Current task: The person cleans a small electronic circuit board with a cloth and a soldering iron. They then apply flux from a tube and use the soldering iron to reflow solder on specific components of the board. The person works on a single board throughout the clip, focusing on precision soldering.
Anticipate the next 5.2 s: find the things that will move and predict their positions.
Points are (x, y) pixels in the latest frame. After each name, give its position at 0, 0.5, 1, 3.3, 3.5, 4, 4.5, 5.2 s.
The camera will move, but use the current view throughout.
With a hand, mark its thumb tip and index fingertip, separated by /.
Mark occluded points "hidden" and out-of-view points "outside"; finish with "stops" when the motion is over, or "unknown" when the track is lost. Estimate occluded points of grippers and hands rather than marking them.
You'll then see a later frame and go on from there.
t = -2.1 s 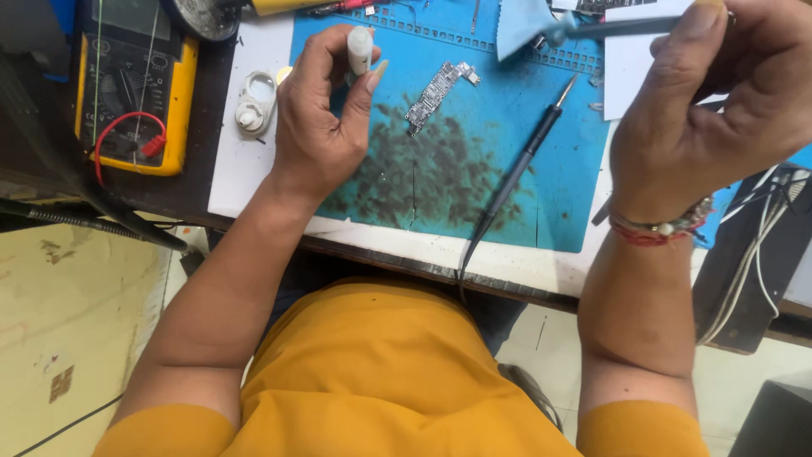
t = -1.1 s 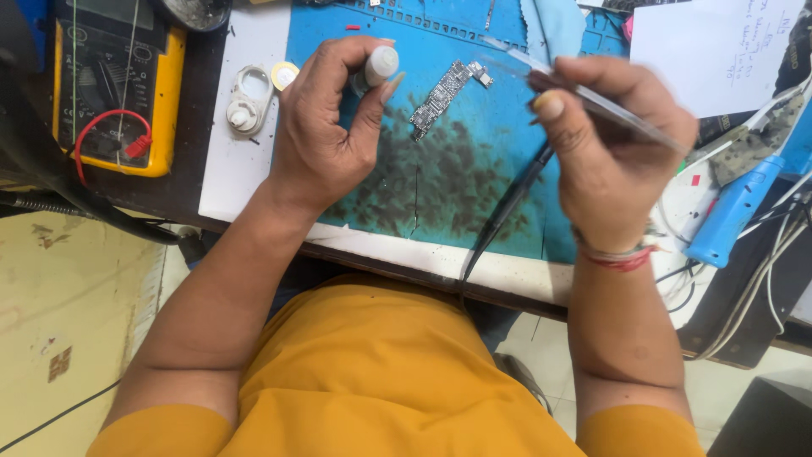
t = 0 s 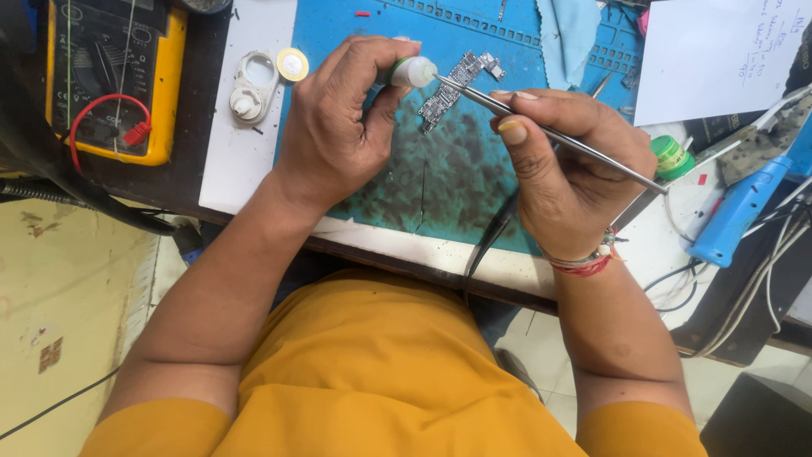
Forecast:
slim metal hand tool: (552, 135) (552, 136) (557, 121) (575, 126) (533, 160) (521, 150) stops
flux syringe tube with green label: (402, 72) (406, 76) (405, 70) hidden hidden (319, 2) stops
right hand: (511, 127)/(522, 104) (511, 127)/(521, 107) (522, 115)/(526, 99) (541, 108)/(541, 90) (501, 143)/(507, 132) (497, 143)/(500, 135) (500, 148)/(502, 141) (503, 148)/(504, 141)

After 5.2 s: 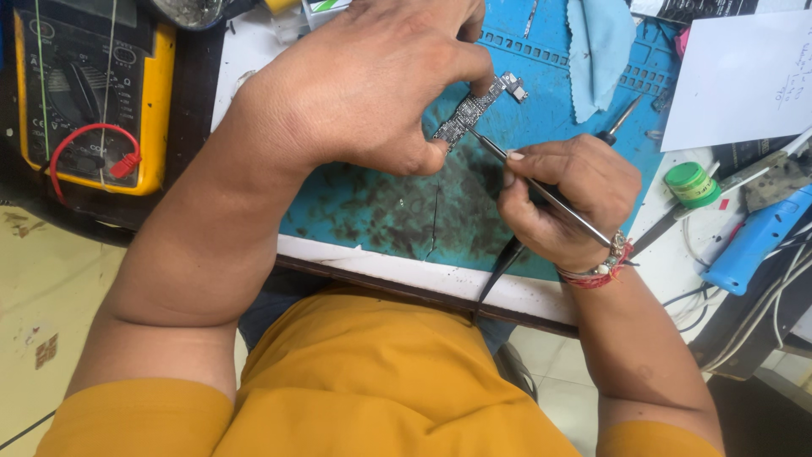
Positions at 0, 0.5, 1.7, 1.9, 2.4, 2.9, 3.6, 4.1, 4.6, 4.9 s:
slim metal hand tool: (543, 190) (546, 193) (589, 11) stops
dark gray soldering iron: (514, 248) (514, 248) (514, 248) (514, 248) (727, 228) (755, 174) (604, 200) (587, 210) stops
right hand: (518, 169)/(521, 164) (518, 170)/(522, 164) (677, 96)/(699, 75) (575, 178)/(608, 199) (733, 228)/(749, 217) (770, 206)/(723, 191) (538, 161)/(550, 151) (515, 176)/(538, 172) stops

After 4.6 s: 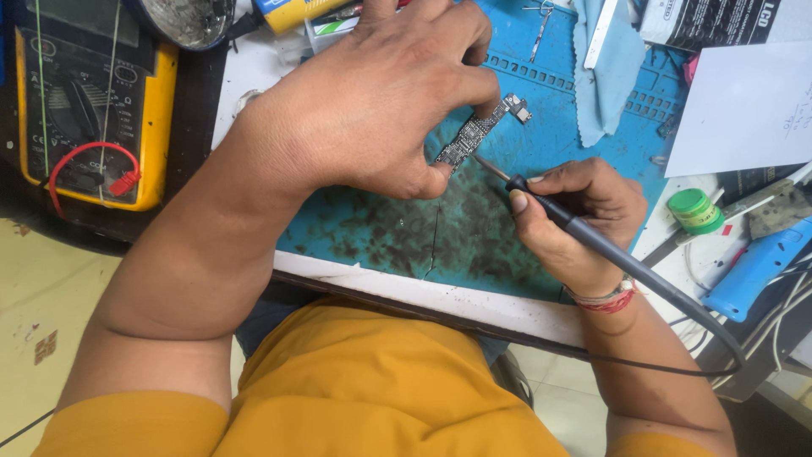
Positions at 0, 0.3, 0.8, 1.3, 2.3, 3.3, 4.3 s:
right hand: (520, 192)/(540, 190) (521, 193)/(543, 190) (520, 192)/(541, 190) (517, 191)/(536, 188) (517, 192)/(534, 189) (514, 192)/(529, 185) (511, 194)/(524, 185)

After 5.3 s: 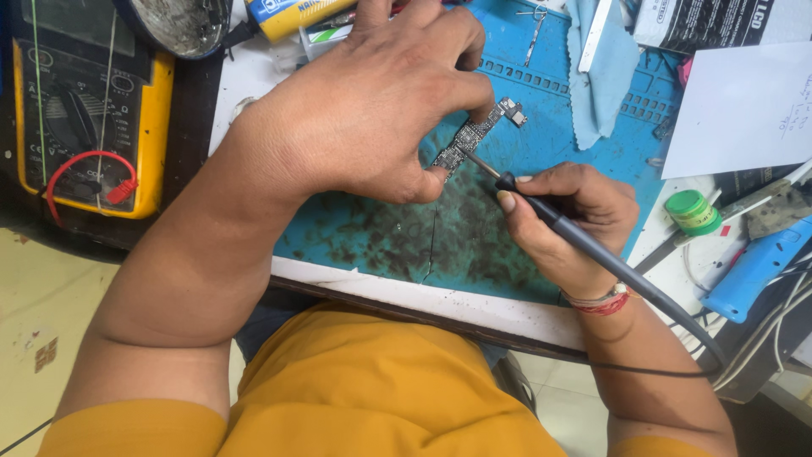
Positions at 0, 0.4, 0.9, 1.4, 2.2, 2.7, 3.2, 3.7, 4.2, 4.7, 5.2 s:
right hand: (509, 193)/(524, 186) (510, 193)/(525, 187) (513, 195)/(530, 191) (514, 196)/(531, 193) (511, 196)/(529, 192) (509, 193)/(526, 189) (508, 196)/(523, 189) (508, 194)/(524, 188) (505, 194)/(522, 188) (507, 196)/(522, 190) (521, 200)/(540, 198)

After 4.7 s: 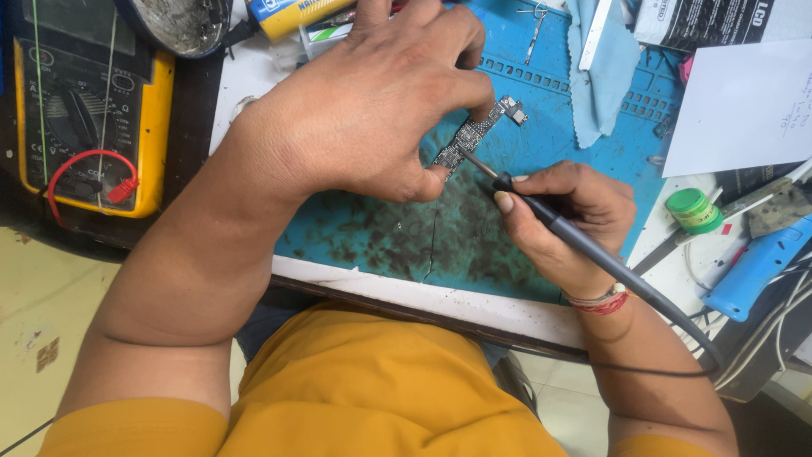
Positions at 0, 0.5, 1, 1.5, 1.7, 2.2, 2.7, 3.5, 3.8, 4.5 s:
small circuit board: (469, 135) (469, 134) (473, 140) (464, 155) stops
dark gray soldering iron: (575, 237) (586, 243) (610, 247) (574, 236) stops
left hand: (434, 174)/(469, 114) (435, 172)/(472, 110) (434, 177)/(435, 124) (435, 167)/(447, 127) stops
right hand: (507, 194)/(522, 188) (521, 198)/(540, 196) (548, 200)/(566, 202) (509, 194)/(527, 190) (506, 196)/(524, 190) stops

